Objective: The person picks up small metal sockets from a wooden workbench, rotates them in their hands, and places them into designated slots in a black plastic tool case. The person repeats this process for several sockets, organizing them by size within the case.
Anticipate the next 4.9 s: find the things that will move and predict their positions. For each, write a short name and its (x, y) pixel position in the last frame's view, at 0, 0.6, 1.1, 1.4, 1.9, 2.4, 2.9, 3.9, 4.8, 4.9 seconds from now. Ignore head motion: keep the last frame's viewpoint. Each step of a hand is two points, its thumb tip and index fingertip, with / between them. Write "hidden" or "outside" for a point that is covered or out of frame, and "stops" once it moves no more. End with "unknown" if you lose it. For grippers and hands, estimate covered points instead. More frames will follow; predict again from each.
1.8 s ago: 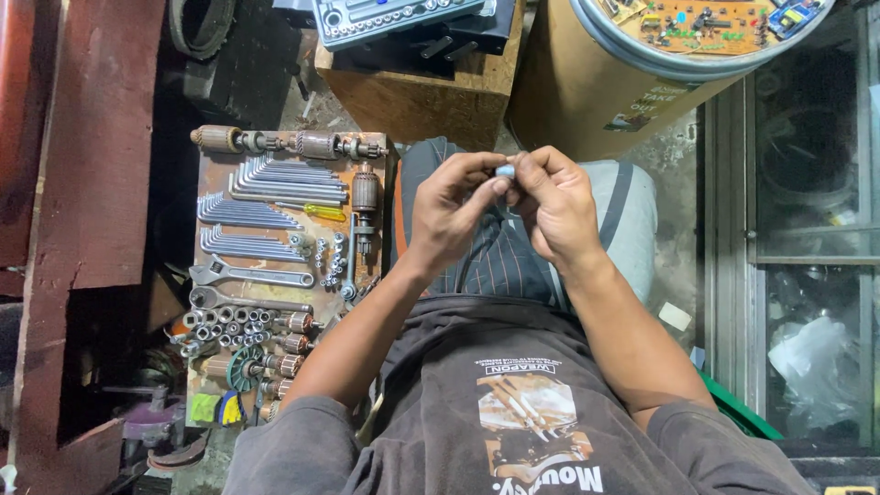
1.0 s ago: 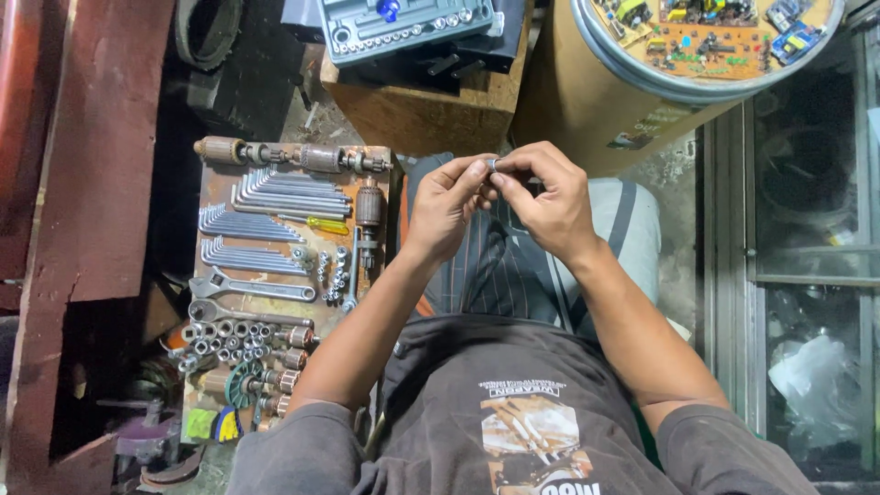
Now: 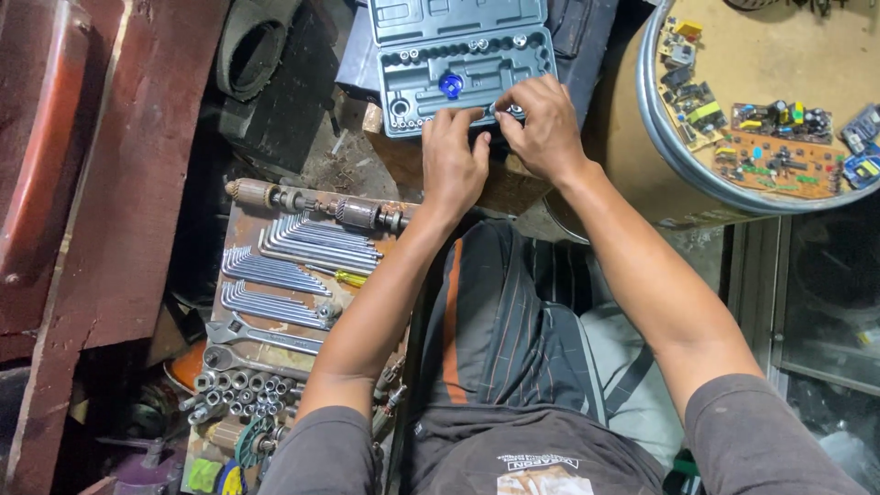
small chrome socket: (492, 110) (486, 114) (486, 115) (484, 115) (482, 132) (482, 132) (482, 132) (482, 132) hidden hidden
small chrome socket: hidden hidden hidden hidden hidden hidden hidden hidden (486, 388) (524, 402)
left hand: (483, 136)/(480, 113) (484, 129)/(480, 101) (483, 128)/(480, 105) (480, 128)/(476, 108) (475, 201)/(474, 185) (379, 314)/(377, 300) (354, 364)/(348, 358) (358, 358)/(343, 337) (481, 404)/(479, 377) (517, 419)/(518, 391)
right hand: (501, 111)/(503, 110) (501, 115)/(501, 112) (499, 112)/(498, 105) (495, 111)/(497, 109) (479, 196)/(480, 181) (403, 312)/(399, 299) (368, 343)/(362, 334) (352, 312)/(351, 317) (494, 403)/(488, 373) (525, 413)/(522, 384)

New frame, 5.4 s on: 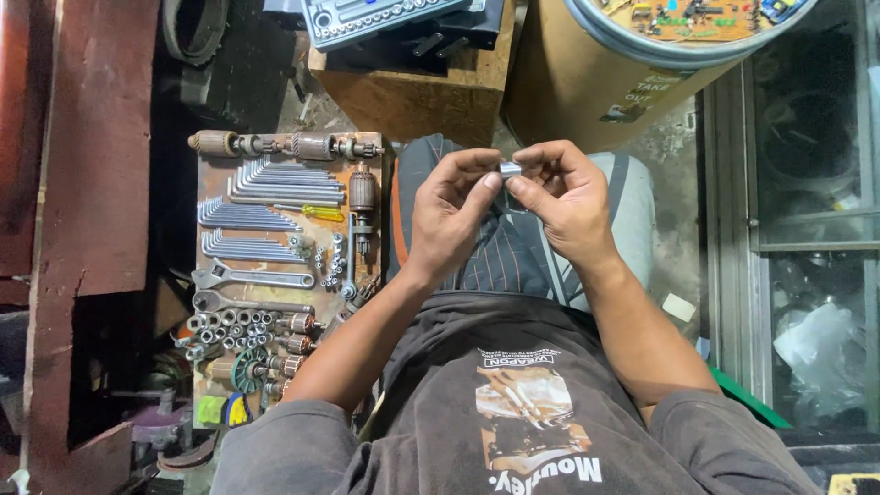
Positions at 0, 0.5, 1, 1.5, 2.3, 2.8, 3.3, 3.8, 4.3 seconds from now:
small chrome socket: (510, 168) (499, 172) (497, 172) (493, 173) (489, 182) (482, 173) (487, 181) stops
left hand: (497, 180)/(496, 151) (494, 185)/(493, 160) (479, 176)/(489, 161) (486, 183)/(489, 159) (480, 181)/(484, 164) (481, 180)/(479, 163) (484, 191)/(488, 170) (482, 184)/(485, 171) (490, 193)/(487, 161)
right hand: (512, 181)/(519, 158) (506, 188)/(507, 163) (503, 181)/(500, 161) (498, 181)/(499, 170) (502, 186)/(493, 178) (487, 209)/(501, 159) (519, 183)/(523, 138) (486, 190)/(487, 168) (499, 181)/(496, 167)

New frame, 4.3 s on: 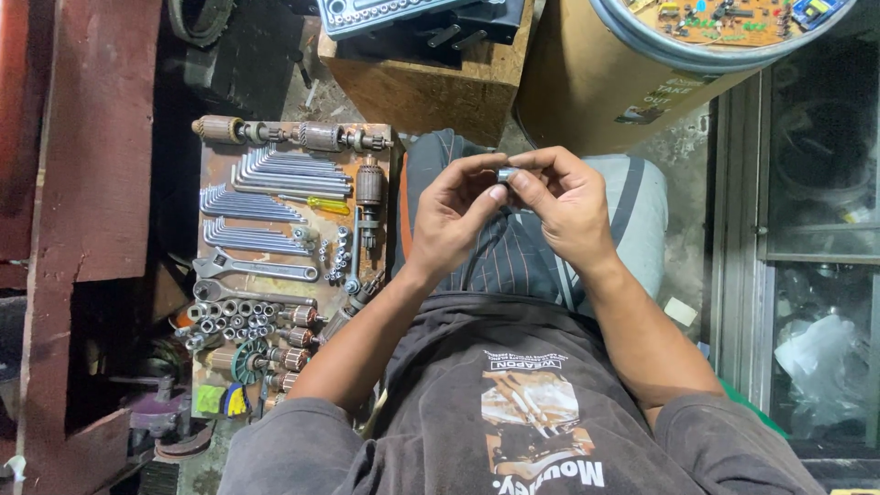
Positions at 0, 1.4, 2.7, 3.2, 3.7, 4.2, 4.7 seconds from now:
small chrome socket: (506, 175) outside outside hidden hidden hidden hidden
left hand: (507, 189)/(505, 155) outside outside (346, 129)/(345, 122) (328, 255)/(324, 254) (333, 245)/(337, 248) (336, 248)/(338, 251)
right hand: (516, 176)/(514, 162) outside outside (378, 128)/(369, 112) (349, 234)/(342, 223) (342, 228)/(340, 236) (352, 232)/(341, 238)

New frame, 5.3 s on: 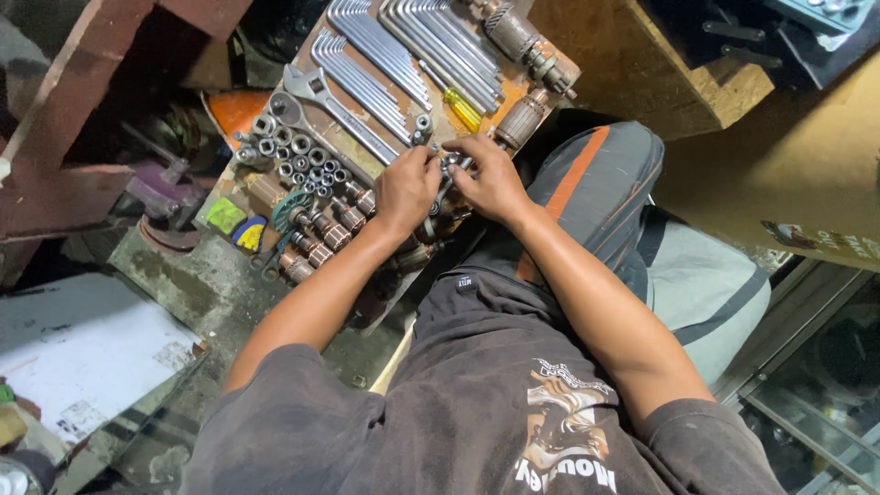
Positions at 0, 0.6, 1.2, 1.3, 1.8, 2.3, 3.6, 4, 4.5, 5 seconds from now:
small chrome socket: (450, 162) (618, 194) (752, 280) (752, 287) (746, 293) (741, 293) (741, 280) (729, 279) (736, 276) (745, 282)
left hand: (437, 161)/(435, 160) (614, 196)/(610, 178) (750, 283)/(758, 262) (748, 288)/(758, 268) (730, 284)/(732, 269) (726, 291)/(728, 268) (729, 290)/(734, 275) (722, 293)/(728, 264) (725, 281)/(727, 254) (723, 278)/(731, 256)
right hand: (450, 172)/(448, 150) (605, 209)/(624, 181) (748, 298)/(768, 286) (758, 302)/(770, 290) (786, 305)/(782, 301) (777, 307)/(773, 304) (751, 298)/(753, 292) (750, 297)/(742, 290) (783, 286)/(778, 276) (763, 303)/(776, 280)

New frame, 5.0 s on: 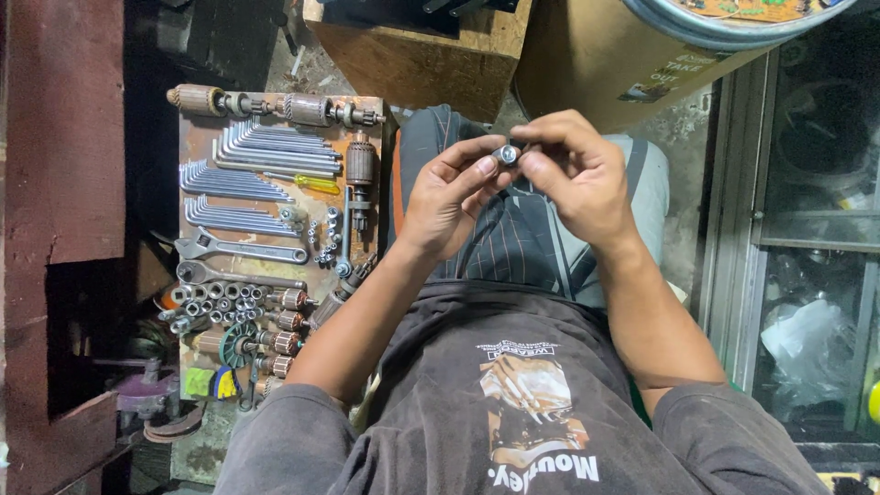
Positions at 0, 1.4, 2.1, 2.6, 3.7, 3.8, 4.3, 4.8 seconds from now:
small chrome socket: (507, 154) (504, 165) (506, 158) (482, 140) outside outside outside outside
left hand: (491, 162)/(496, 140) (487, 154)/(510, 149) (499, 169)/(499, 141) (489, 151)/(488, 120) outside outside outside outside
right hand: (523, 162)/(518, 137) (515, 163)/(514, 147) (515, 160)/(507, 134) (492, 157)/(494, 129) outside outside outside outside

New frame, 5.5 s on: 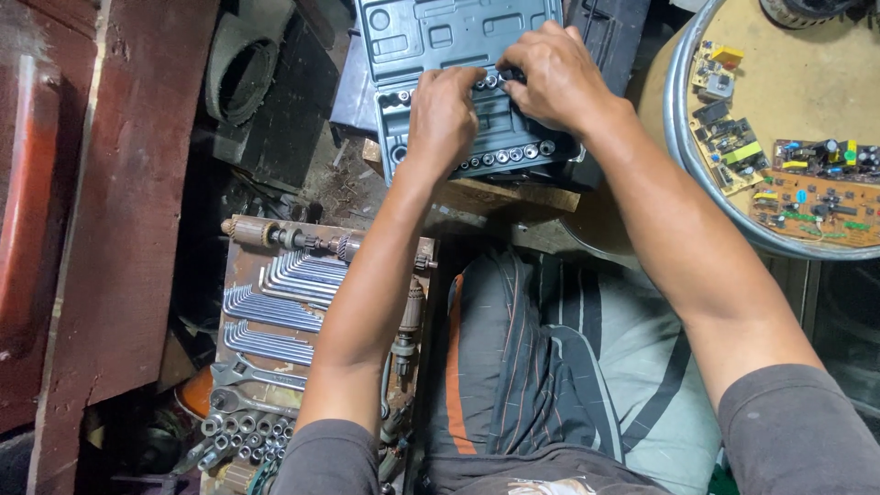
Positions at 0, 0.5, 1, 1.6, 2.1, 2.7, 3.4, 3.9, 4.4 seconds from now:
left hand: (457, 87)/(482, 70) (462, 90)/(479, 73) (428, 75)/(441, 53) (455, 86)/(469, 68) (471, 96)/(481, 80) (470, 103)/(480, 86) (470, 107)/(479, 81) (474, 110)/(476, 73) (470, 103)/(482, 72)
right hand: (511, 85)/(509, 65) (520, 69)/(514, 52) (518, 82)/(512, 66) (514, 89)/(507, 69) (510, 90)/(502, 73) (503, 82)/(497, 74) (503, 78)/(505, 74) (524, 86)/(505, 56) (505, 79)/(501, 71)

